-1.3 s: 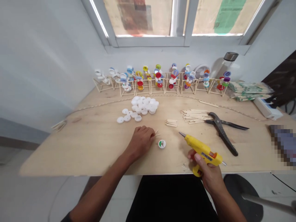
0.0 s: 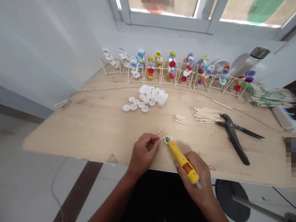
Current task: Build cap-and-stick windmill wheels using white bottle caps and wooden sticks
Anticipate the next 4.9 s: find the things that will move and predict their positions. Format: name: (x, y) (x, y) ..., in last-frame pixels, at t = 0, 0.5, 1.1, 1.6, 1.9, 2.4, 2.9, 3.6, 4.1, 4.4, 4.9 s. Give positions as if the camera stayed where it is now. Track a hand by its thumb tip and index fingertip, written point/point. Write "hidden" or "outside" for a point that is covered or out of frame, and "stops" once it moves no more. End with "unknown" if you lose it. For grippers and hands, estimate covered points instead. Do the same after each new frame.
yellow hot glue gun: (183, 161) (180, 161) (180, 161) (184, 159) (192, 158) (197, 157) stops
right hand: (179, 163)/(182, 169) (179, 164)/(180, 167) (179, 163)/(181, 168) (180, 161)/(184, 167) (182, 161)/(184, 163) (186, 160)/(187, 155) (187, 161)/(187, 156) (186, 162)/(186, 159) stops

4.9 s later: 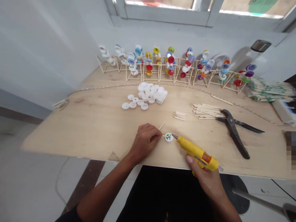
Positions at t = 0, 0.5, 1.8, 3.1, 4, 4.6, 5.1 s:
yellow hot glue gun: (197, 154) (197, 154) (199, 154) (203, 154) stops
short wooden stick: (164, 136) (164, 136) hidden (174, 134) (176, 137) stops
left hand: (159, 135)/(162, 139) (158, 144)/(164, 135) (167, 146)/(169, 134) (168, 144)/(171, 131) (169, 149)/(172, 138) unknown
right hand: (187, 157)/(186, 155) (188, 156)/(187, 152) (190, 156)/(188, 152) (194, 157)/(191, 153) stops

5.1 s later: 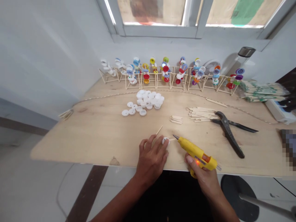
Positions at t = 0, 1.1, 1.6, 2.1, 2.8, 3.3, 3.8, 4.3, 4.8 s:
yellow hot glue gun: (197, 154) (198, 155) (189, 161) (183, 166) (182, 166) (183, 165) (187, 162) (185, 161) (192, 156)
short wooden stick: (160, 130) (156, 132) (157, 141) (159, 144) (159, 144) (159, 144) (158, 143) (158, 143) (159, 140)
left hand: (166, 152)/(169, 142) (155, 132)/(154, 134) (156, 144)/(157, 143) (160, 145)/(156, 145) (160, 145)/(156, 146) (160, 145)/(156, 145) (159, 145)/(156, 145) (158, 145)/(155, 145) (156, 144)/(158, 145)
right hand: (187, 157)/(186, 156) (187, 157)/(187, 157) (180, 163)/(183, 166) (176, 168)/(179, 171) (176, 166)/(184, 174) (177, 165)/(185, 173) (178, 164)/(187, 172) (178, 164)/(186, 171) (182, 160)/(184, 157)

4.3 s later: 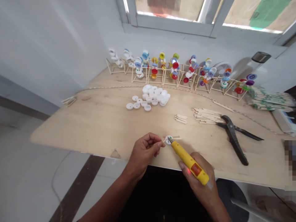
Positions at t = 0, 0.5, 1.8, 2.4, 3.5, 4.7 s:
yellow hot glue gun: (189, 162) (197, 158) (197, 157) (197, 157) (201, 158) (206, 161)
left hand: (164, 143)/(160, 142) (161, 141)/(162, 143) (163, 141)/(165, 143) (163, 140)/(165, 143) (166, 151)/(170, 141) (169, 144)/(171, 127)
right hand: (182, 164)/(190, 173) (187, 160)/(188, 157) (187, 158)/(186, 156) (187, 158)/(186, 156) (189, 159)/(189, 156) (193, 163)/(193, 163)

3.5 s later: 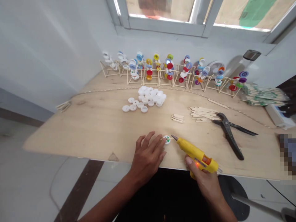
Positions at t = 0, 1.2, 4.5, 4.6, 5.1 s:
yellow hot glue gun: (197, 155) (202, 158) (201, 146) stops
short wooden stick: hidden (162, 142) (172, 151) stops
left hand: (163, 151)/(167, 140) (166, 144)/(167, 127) (157, 93)/(156, 93) (157, 92)/(156, 92) (166, 100)/(167, 95)
right hand: (186, 158)/(186, 154) (190, 160)/(189, 160) (193, 148)/(190, 148) stops

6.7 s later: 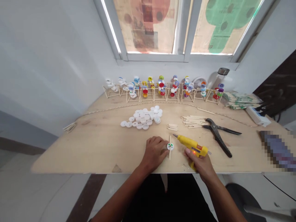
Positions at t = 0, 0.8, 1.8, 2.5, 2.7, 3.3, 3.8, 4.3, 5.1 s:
yellow hot glue gun: (192, 146) (198, 146) (198, 147) (195, 149) (190, 154) (184, 159) (183, 158) (183, 158) (188, 155)
short wooden stick: hidden hidden (163, 138) (161, 141) (163, 142) stops
left hand: (167, 152)/(170, 146) (169, 130)/(170, 131) (157, 138)/(158, 140) (161, 145)/(163, 141) (163, 148)/(165, 143) (163, 148)/(164, 145) stops
right hand: (186, 149)/(187, 151) (191, 148)/(191, 149) (191, 150)/(191, 150) (187, 152)/(188, 152) (183, 157)/(185, 159) (178, 161)/(185, 166) (178, 160)/(185, 165) (178, 160)/(186, 166) (182, 156)/(190, 163)

